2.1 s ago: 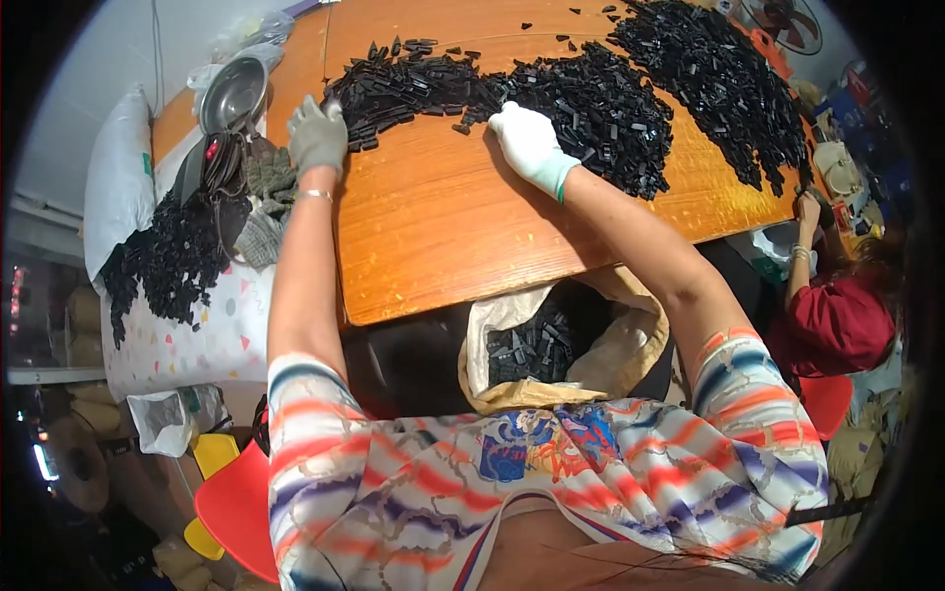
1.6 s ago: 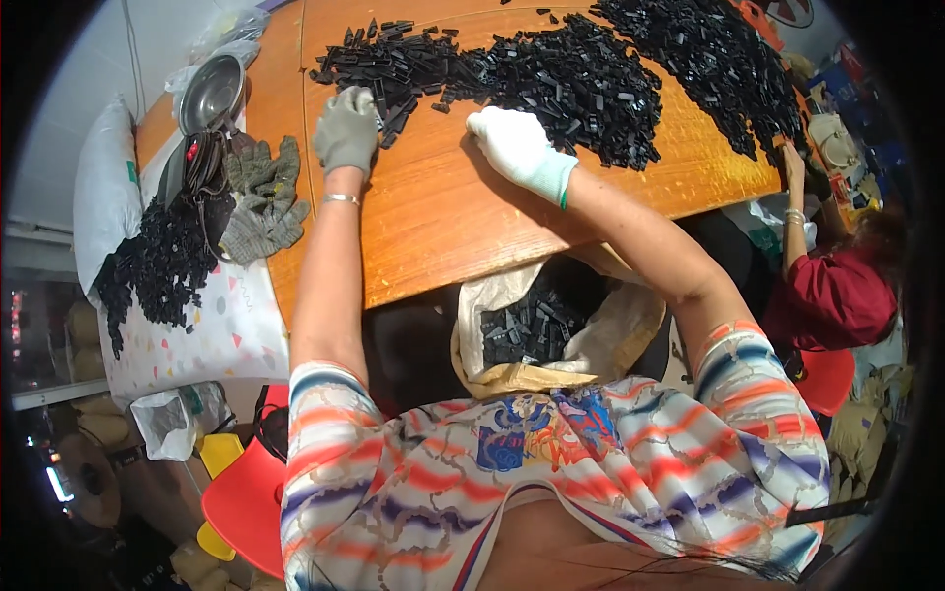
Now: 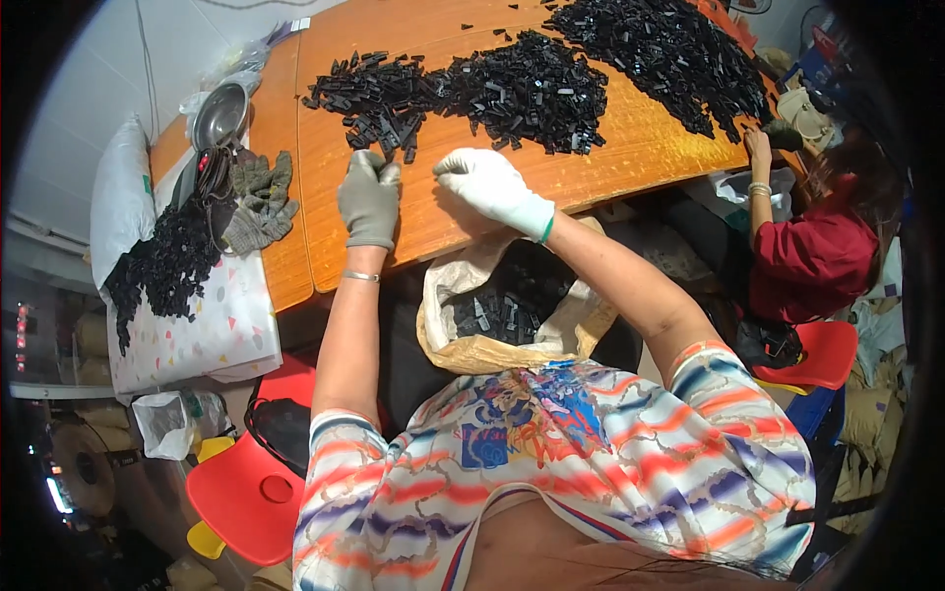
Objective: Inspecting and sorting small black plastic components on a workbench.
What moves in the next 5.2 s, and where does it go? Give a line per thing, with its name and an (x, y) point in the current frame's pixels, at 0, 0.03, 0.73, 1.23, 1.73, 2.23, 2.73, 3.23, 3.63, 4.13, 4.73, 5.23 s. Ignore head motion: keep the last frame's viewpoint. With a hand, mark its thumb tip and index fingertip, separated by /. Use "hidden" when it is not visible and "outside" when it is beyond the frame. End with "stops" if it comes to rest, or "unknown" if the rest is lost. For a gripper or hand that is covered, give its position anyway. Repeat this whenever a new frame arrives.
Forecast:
black tapered plastic shell: hidden hidden (396, 167) (416, 186) (435, 206) (455, 225) hidden hidden hidden hidden hidden hidden
black tapered plastic shell: hidden hidden hidden (357, 199) (357, 199) (357, 199) (357, 199) (377, 195) (391, 192) (387, 186) (395, 188) hidden
black tapered plastic shell: hidden hidden hidden hidden hidden hidden hidden (377, 187) (427, 196) stops
left hand: (390, 165)/(377, 165) (391, 164)/(378, 166) (398, 176)/(407, 173) (398, 182)/(413, 180) (416, 166)/(430, 183) (452, 224)/(462, 234) (419, 246)/(418, 228) (377, 192)/(368, 193) (388, 201)/(376, 197) (385, 194)/(388, 178) (394, 195)/(406, 194) (403, 203)/(413, 198)
right hand: (441, 178)/(438, 172) (438, 174)/(435, 169) (413, 158)/(407, 145) (412, 182)/(413, 169) (432, 172)/(439, 163) (458, 215)/(459, 222) (489, 138)/(501, 137) (494, 155)/(497, 151) (497, 166)/(494, 158) (424, 176)/(429, 173) (409, 177)/(403, 165) (414, 197)/(417, 188)

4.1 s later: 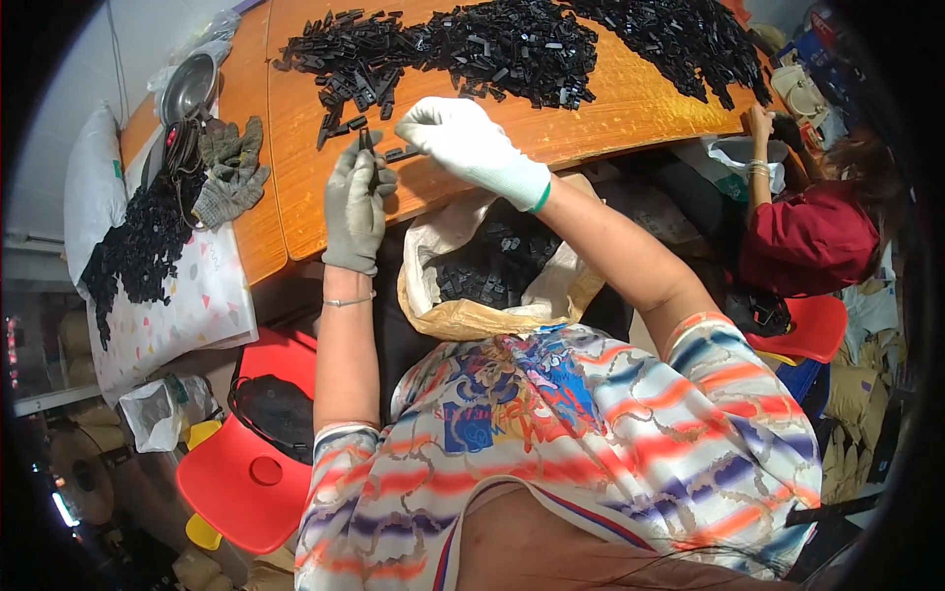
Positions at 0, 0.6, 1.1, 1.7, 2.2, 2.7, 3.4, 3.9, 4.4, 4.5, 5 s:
black tapered plastic shell: (365, 142) (374, 142) hidden hidden (442, 180) hidden hidden hidden hidden hidden hidden
left hand: (363, 152)/(366, 135) (372, 151)/(385, 149) (383, 159)/(393, 155) (399, 144)/(409, 163) (433, 180)/(445, 191) (444, 208)/(443, 187) (399, 158)/(392, 139) (391, 153)/(402, 148) (398, 159)/(407, 154) (400, 160)/(409, 155) (404, 163)/(417, 166)
right hand: (405, 130)/(410, 128) (389, 131)/(382, 120) (394, 152)/(397, 144) (417, 157)/(419, 146) (455, 170)/(445, 172) (467, 107)/(477, 115) (464, 113)/(463, 109) (418, 134)/(417, 131) (410, 138)/(406, 128) (412, 139)/(408, 129) (420, 163)/(424, 150)

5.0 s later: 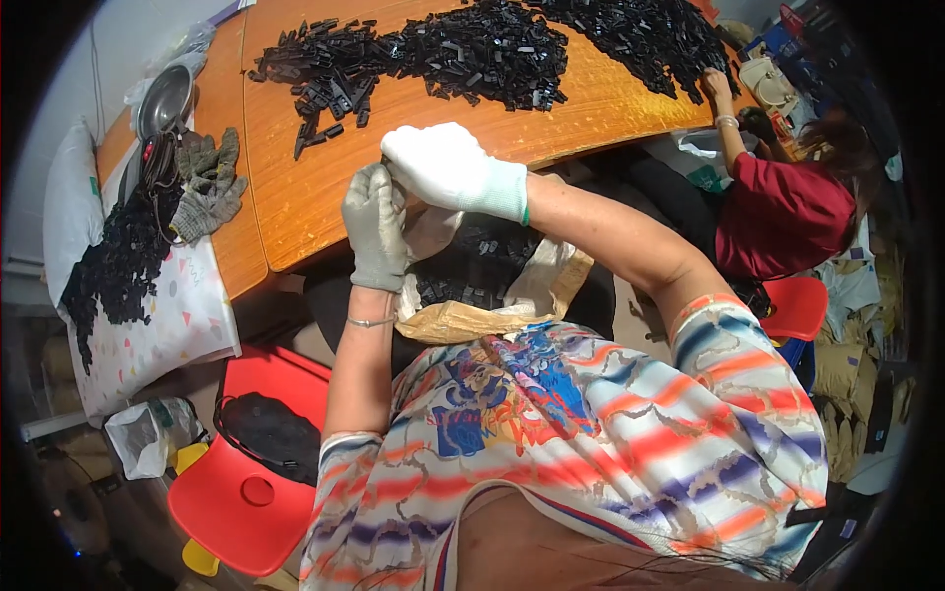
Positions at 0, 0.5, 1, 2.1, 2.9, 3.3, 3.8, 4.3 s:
black tapered plastic shell: (390, 145) (401, 136) (413, 149) hidden hidden hidden hidden hidden
black tapered plastic shell: (326, 134) (326, 134) (326, 134) (331, 131) (341, 145) (355, 146) stops
left hand: (381, 168)/(394, 170) (389, 139)/(404, 152) (398, 163)/(411, 164) (331, 136)/(322, 135) (351, 152)/(356, 147) (349, 153)/(366, 157) (349, 155)/(369, 153) (348, 154)/(367, 147)
right hand: (397, 167)/(400, 154) (405, 143)/(412, 132) (432, 114)/(407, 128) (453, 113)/(460, 106) (373, 134)/(366, 126) (369, 130)/(363, 119) stops

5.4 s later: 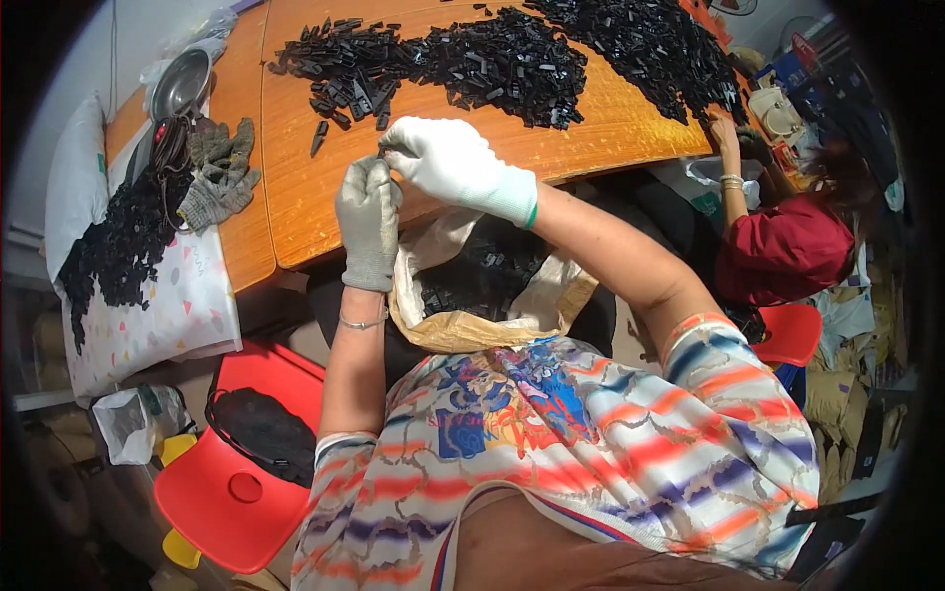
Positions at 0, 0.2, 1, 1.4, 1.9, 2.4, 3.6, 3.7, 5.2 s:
black tapered plastic shell: (381, 154) (390, 159) (425, 182) hidden hidden hidden hidden hidden hidden
black tapered plastic shell: (319, 139) (319, 139) (319, 139) (319, 139) (321, 134) (355, 160) (374, 161) (376, 161) hidden
small black plastic insert: hidden hidden hidden hidden hidden (429, 126) (381, 150) (381, 150) hidden
left hand: (380, 157)/(390, 159) (379, 157)/(391, 165) (412, 179)/(420, 184) (451, 244)/(459, 247) (326, 153)/(312, 138) (337, 158)/(346, 141) (360, 163)/(365, 160) (360, 163)/(366, 160) (389, 162)/(402, 176)
right hand: (393, 157)/(392, 142) (394, 164)/(397, 150) (434, 168)/(431, 177) (453, 172)/(463, 182) (443, 105)/(453, 104) (442, 117)/(445, 120) (387, 146)/(391, 151) (386, 144)/(390, 150) (408, 169)/(417, 172)

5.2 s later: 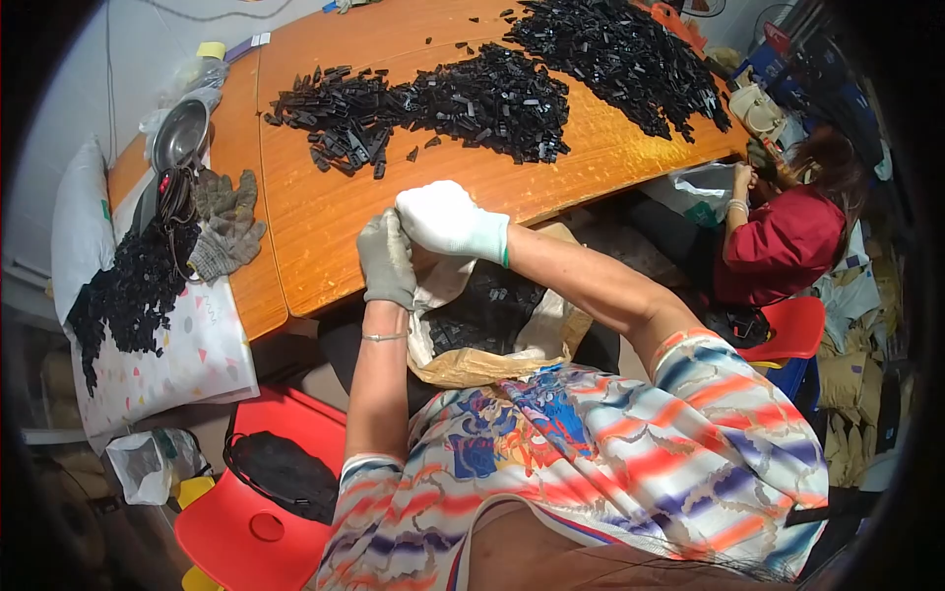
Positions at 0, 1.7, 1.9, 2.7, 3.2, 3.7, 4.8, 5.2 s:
black tapered plastic shell: hidden hidden hidden (354, 197) (350, 196) (363, 193) (396, 204) (408, 208)
small black plastic insert: (412, 154) hidden hidden (368, 186) (372, 176) (359, 180) hidden hidden
left hand: (387, 209)/(401, 222) (342, 177)/(345, 165) (355, 195)/(356, 185) (366, 199)/(353, 183) (350, 199)/(359, 187) (360, 203)/(370, 196) (389, 190)/(404, 193) (402, 211)/(411, 214)
right hand: (406, 215)/(414, 217) (410, 165)/(415, 163) (419, 174)/(421, 171) (376, 194)/(376, 183) (385, 180)/(380, 170) (372, 184)/(368, 172) (403, 180)/(402, 173) (411, 200)/(409, 206)

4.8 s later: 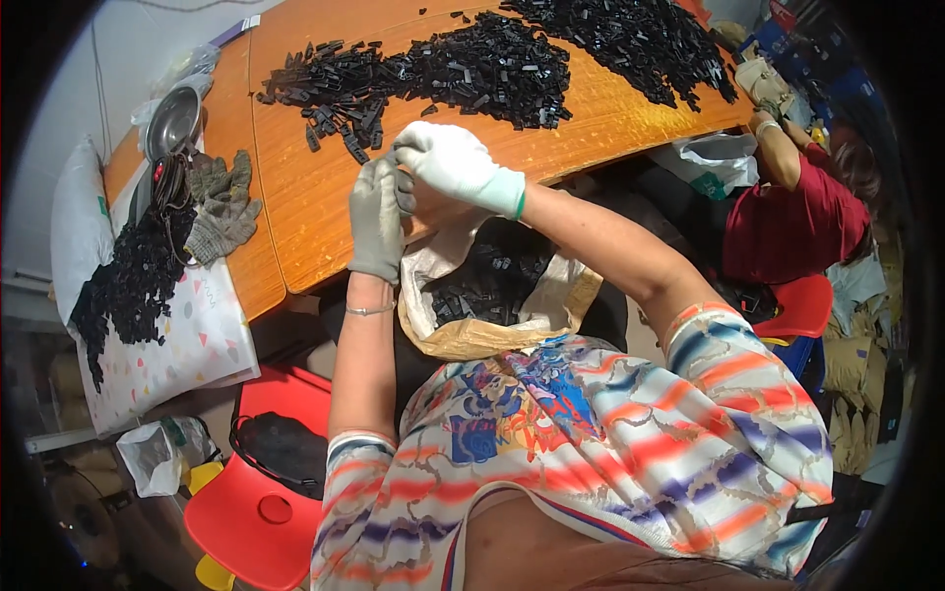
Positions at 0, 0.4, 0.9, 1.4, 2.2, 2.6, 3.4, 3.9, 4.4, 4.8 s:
black tapered plastic shell: (356, 149) (356, 149) (356, 149) (352, 150) (352, 186) (356, 165) hidden hidden (435, 192) hidden
small black plastic insert: (430, 109) (430, 109) (430, 109) (410, 124) (372, 153) (358, 150) hidden hidden hidden hidden
left hand: (385, 161)/(400, 163) (399, 181)/(409, 184) (431, 241)/(430, 217) (358, 155)/(342, 162) (336, 172)/(349, 164) (354, 177)/(367, 169) (363, 174)/(376, 191) (398, 159)/(414, 173) (415, 190)/(429, 196) (461, 261)/(464, 242)
right hand: (399, 150)/(398, 143) (407, 169)/(405, 176) (425, 126)/(434, 131) (430, 123)/(432, 120) (378, 162)/(374, 156) (370, 152)/(363, 143) (380, 181)/(381, 171) (416, 157)/(416, 151) (429, 179)/(430, 182) (463, 167)/(469, 173)

